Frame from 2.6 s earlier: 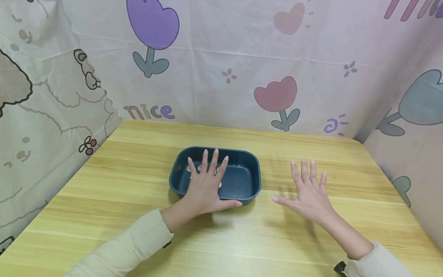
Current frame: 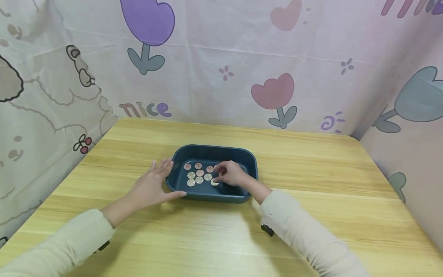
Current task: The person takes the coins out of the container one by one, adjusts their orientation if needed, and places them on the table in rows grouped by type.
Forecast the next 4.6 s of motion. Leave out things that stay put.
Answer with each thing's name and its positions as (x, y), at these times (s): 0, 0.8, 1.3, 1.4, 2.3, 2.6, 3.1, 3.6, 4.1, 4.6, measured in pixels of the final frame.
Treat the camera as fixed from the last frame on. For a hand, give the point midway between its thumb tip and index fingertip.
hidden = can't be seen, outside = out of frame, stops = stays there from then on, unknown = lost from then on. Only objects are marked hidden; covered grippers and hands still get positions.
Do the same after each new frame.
gold coin: (215, 182) (217, 182) (220, 177) (222, 175) (264, 162) (270, 166) (270, 176) stops
right hand: (210, 178) (212, 183) (218, 177) (220, 175) (263, 163) (269, 167) (270, 176) (269, 177) (271, 172) (262, 158)

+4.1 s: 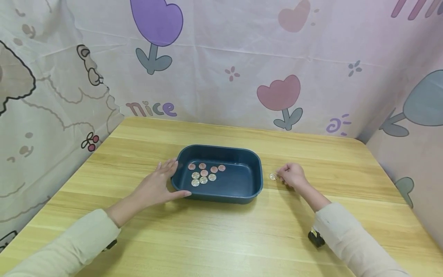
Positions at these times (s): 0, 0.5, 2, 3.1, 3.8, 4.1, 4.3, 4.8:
copper coin: (221, 168) (221, 168) (222, 168) (222, 175) (227, 177) (232, 173) (238, 171) (261, 170)
right hand: (276, 174) (267, 159) (216, 166) (218, 175) (225, 175) (231, 172) (237, 171) (261, 173)

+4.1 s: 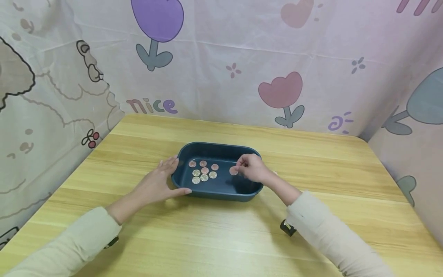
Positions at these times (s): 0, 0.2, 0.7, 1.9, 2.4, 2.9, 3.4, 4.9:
copper coin: (233, 171) (239, 168) (262, 168) (276, 191) stops
right hand: (232, 170) (238, 168) (262, 170) (276, 193) (277, 188) (263, 170) (236, 162) (207, 176)

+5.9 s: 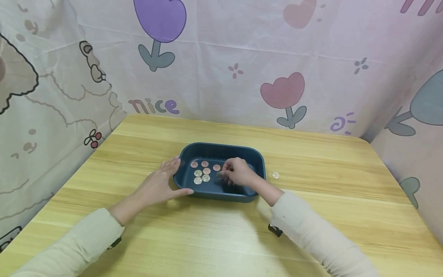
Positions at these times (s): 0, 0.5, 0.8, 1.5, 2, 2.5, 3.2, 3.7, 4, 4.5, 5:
gold coin: (221, 175) (233, 167) (247, 165) (278, 168) (290, 176) stops
right hand: (218, 175) (232, 167) (246, 166) (279, 170) (290, 178) (290, 180) (279, 163) (245, 161) (226, 161) (214, 158) (210, 166)

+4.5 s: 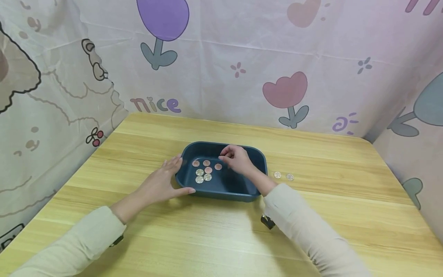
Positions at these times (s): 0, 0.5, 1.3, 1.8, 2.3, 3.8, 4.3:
copper coin: (218, 166) (218, 167) (222, 172) (228, 166) (248, 167) (293, 195) (293, 196)
right hand: (216, 158) (211, 165) (217, 172) (225, 165) (247, 168) (294, 197) (290, 181)

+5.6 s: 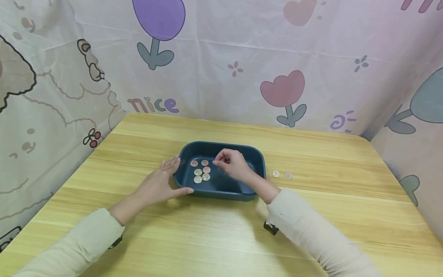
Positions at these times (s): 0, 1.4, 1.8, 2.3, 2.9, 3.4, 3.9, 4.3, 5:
gold coin: (206, 177) (208, 179) (212, 180) (221, 172) (248, 167) (278, 167) (299, 171) (303, 176) (301, 177)
right hand: (210, 164) (203, 180) (209, 179) (218, 173) (248, 169) (280, 169) (299, 174) (304, 180) (303, 176)

